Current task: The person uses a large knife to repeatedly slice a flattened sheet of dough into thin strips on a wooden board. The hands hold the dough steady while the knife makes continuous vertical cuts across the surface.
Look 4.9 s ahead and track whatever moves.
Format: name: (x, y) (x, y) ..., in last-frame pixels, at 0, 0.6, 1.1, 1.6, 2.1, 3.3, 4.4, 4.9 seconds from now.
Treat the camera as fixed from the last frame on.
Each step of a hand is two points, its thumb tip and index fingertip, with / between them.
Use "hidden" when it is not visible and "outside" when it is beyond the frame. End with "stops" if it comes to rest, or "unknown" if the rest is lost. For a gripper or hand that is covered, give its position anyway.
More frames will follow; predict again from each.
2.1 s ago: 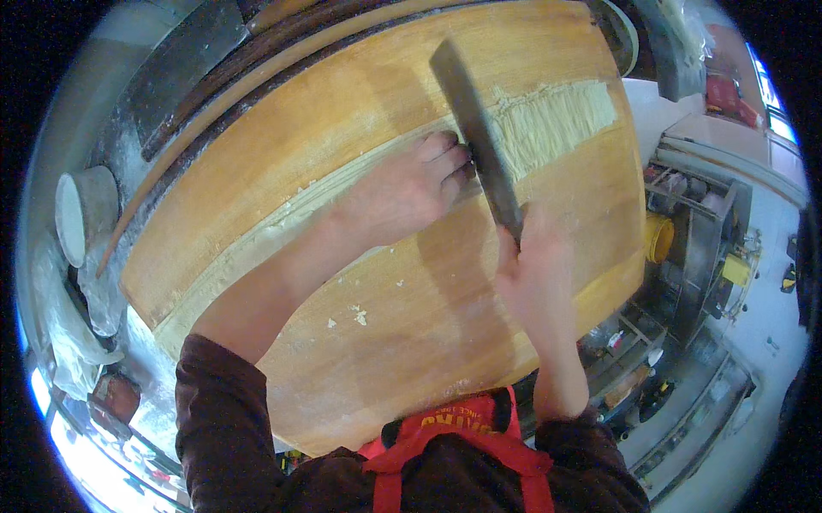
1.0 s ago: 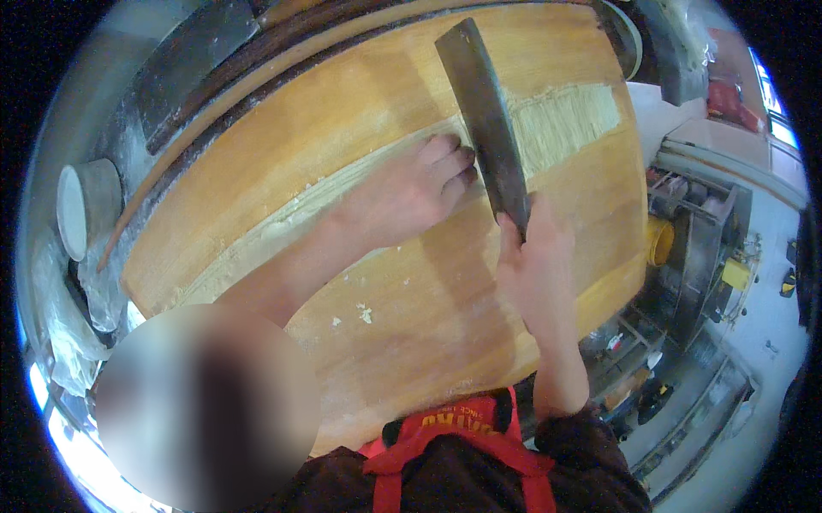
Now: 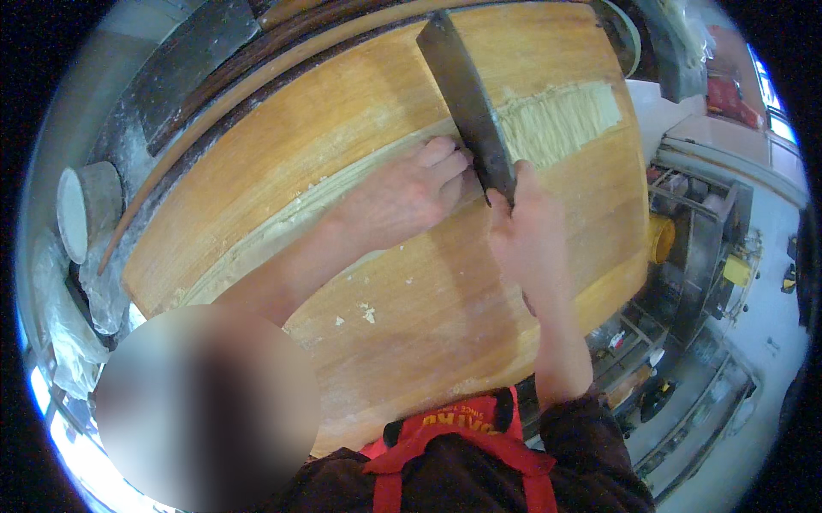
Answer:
large steel cleaver: (471, 109) (467, 110) (466, 130) (475, 157) (467, 153) (467, 158) (459, 141) (457, 124)
left hand: (438, 201)/(454, 176) (438, 200)/(456, 174) (438, 202)/(457, 174) (432, 202)/(453, 173) (431, 202)/(450, 174) (424, 207)/(443, 182) (420, 205)/(438, 179) (418, 210)/(436, 182)
right hand: (496, 207)/(510, 194) (494, 209)/(507, 194) (493, 237)/(506, 217) (495, 261)/(511, 240) (492, 251)/(507, 237) (488, 262)/(502, 243) (480, 242)/(495, 231) (475, 223)/(490, 211)

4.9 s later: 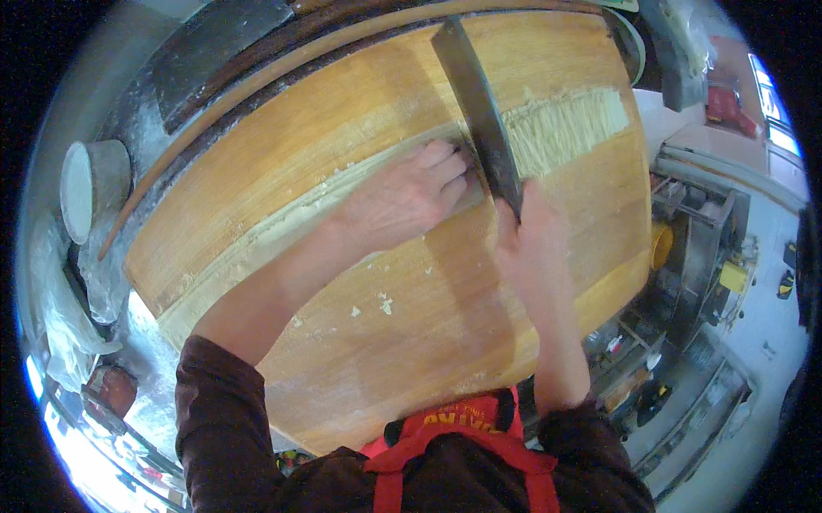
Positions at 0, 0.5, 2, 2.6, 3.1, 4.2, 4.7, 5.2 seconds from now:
large steel cleaver: (483, 121) (468, 115) (479, 165) (473, 163) (473, 141) (456, 118) (450, 128) (461, 158)
left hand: (442, 201)/(460, 175) (441, 203)/(459, 176) (433, 204)/(455, 178) (430, 206)/(452, 178) (429, 205)/(450, 177) (428, 210)/(448, 182) stops
right hand: (497, 216)/(512, 205) (493, 214)/(507, 198) (497, 264)/(510, 250) (496, 263)/(509, 247) (489, 246)/(504, 230) (479, 213)/(494, 202) (479, 225)/(491, 212) (485, 258)/(498, 240)

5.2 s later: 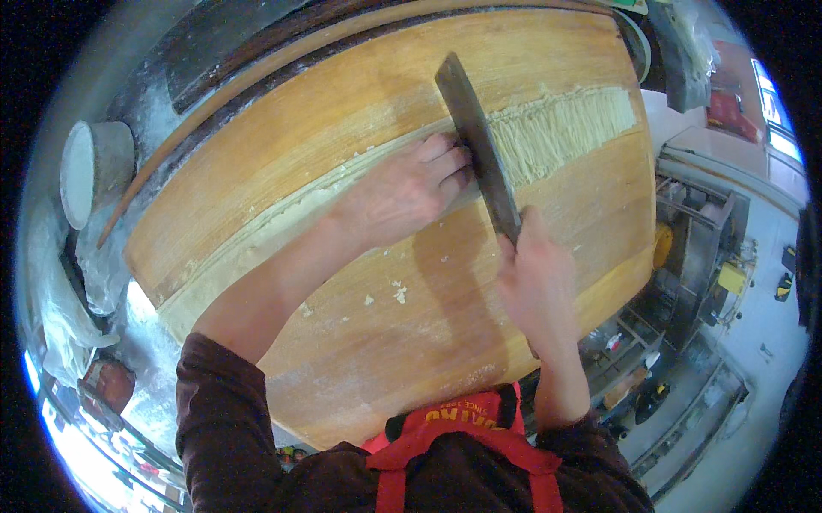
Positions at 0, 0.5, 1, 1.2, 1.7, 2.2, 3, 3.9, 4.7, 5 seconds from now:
large steel cleaver: (480, 147) (480, 151) (479, 135) (476, 157) (475, 156) (475, 129) (468, 159) (470, 166) (452, 125) (465, 165)
left hand: (443, 196)/(462, 170) (435, 197)/(455, 170) (435, 201)/(456, 175) (435, 198)/(455, 173) (433, 201)/(455, 173) (430, 204)/(453, 176) (428, 204)/(449, 178) (424, 204)/(447, 176) (422, 208)/(445, 180) (421, 207)/(442, 181)
right hand: (502, 246)/(515, 228) (499, 248)/(514, 234) (494, 232)/(510, 225) (496, 256)/(512, 241) (496, 250)/(510, 236) (489, 228)/(505, 212) (494, 255)/(507, 242) (491, 262)/(503, 250) (481, 232)/(493, 220) (485, 262)/(501, 251)

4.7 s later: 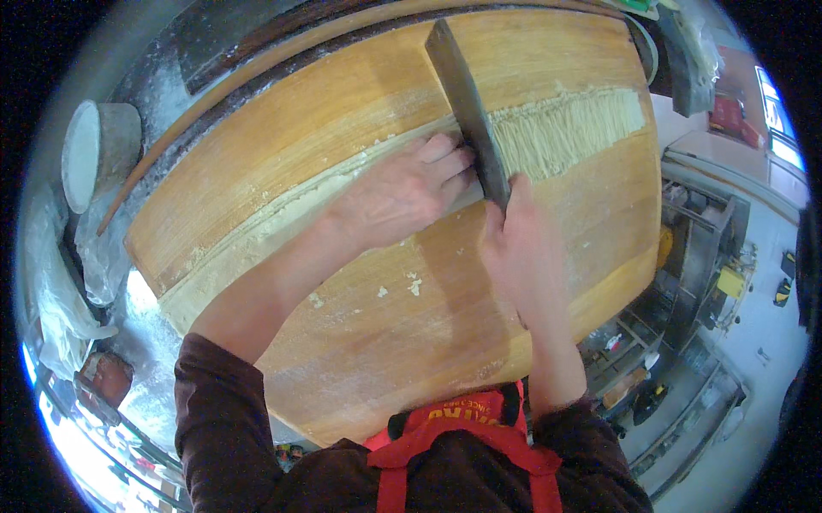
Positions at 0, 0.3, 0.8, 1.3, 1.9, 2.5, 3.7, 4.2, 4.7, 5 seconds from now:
large steel cleaver: (471, 117) (485, 157) (475, 112) (468, 126) (469, 145) (472, 154) (470, 157) (472, 168) (471, 143) (454, 139)
left hand: (440, 198)/(463, 171) (438, 197)/(460, 172) (438, 196)/(457, 171) (437, 199)/(456, 175) (435, 197)/(458, 172) (434, 200)/(458, 173) (427, 201)/(452, 175) (423, 203)/(447, 177) stops
right hand: (498, 223)/(511, 212) (503, 254)/(518, 242) (493, 210)/(509, 198) (495, 227)/(508, 215) (495, 251)/(509, 233) (496, 251)/(510, 239) (491, 253)/(505, 242) (492, 266)/(505, 254) (488, 251)/(499, 236) (479, 243)/(492, 230)

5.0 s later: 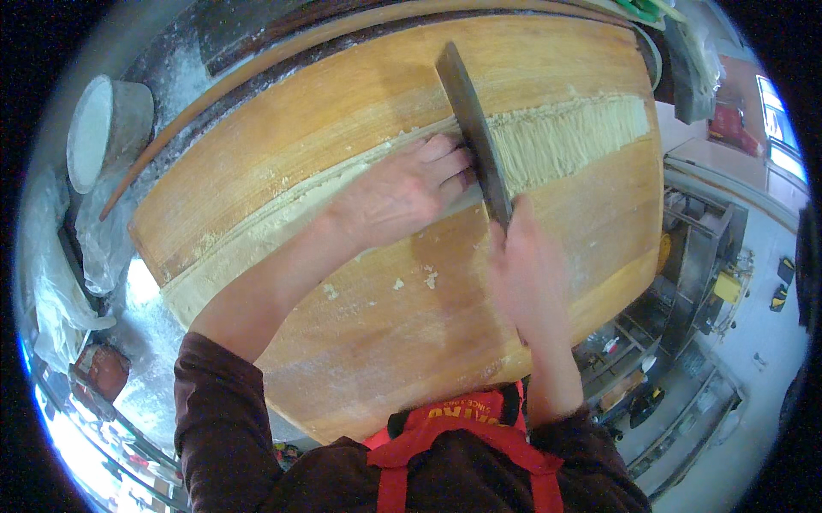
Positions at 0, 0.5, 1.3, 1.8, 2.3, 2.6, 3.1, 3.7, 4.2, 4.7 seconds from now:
large steel cleaver: (477, 136) (488, 164) (471, 131) (484, 167) (476, 158) (462, 125) (473, 164) (477, 171) (469, 157) (464, 127)
left hand: (442, 195)/(465, 170) (438, 198)/(461, 173) (436, 199)/(459, 173) (435, 201)/(460, 173) (430, 200)/(455, 174) (431, 200)/(453, 174) (430, 200)/(451, 174) (425, 204)/(451, 178) stops
right hand: (498, 237)/(511, 225) (503, 259)/(516, 245) (492, 231)/(506, 218) (499, 262)/(512, 250) (493, 254)/(508, 245) (485, 224)/(498, 212) (494, 258)/(505, 248) (492, 269)/(505, 254) (485, 256)/(500, 244) (478, 225)/(493, 210)

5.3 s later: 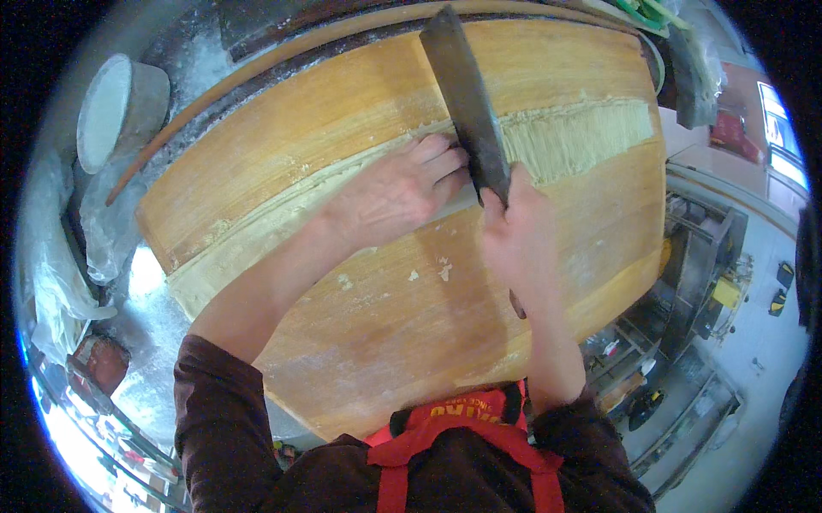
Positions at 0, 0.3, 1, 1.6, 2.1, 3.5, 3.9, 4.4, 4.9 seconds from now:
large steel cleaver: (471, 108) (482, 165) (469, 149) (467, 153) (477, 168) (449, 126) (467, 170) (461, 145) (457, 127)
left hand: (437, 199)/(459, 173) (435, 197)/(458, 171) (432, 197)/(453, 172) (431, 198)/(451, 172) (424, 199)/(447, 173) (419, 201)/(442, 177) (414, 201)/(437, 175) stops
right hand: (486, 204)/(501, 193) (497, 260)/(510, 247) (488, 249)/(504, 234) (490, 252)/(504, 239) (489, 264)/(503, 251) (471, 231)/(486, 215) (481, 266)/(495, 254) (477, 248)/(491, 236) (470, 223)/(484, 209)

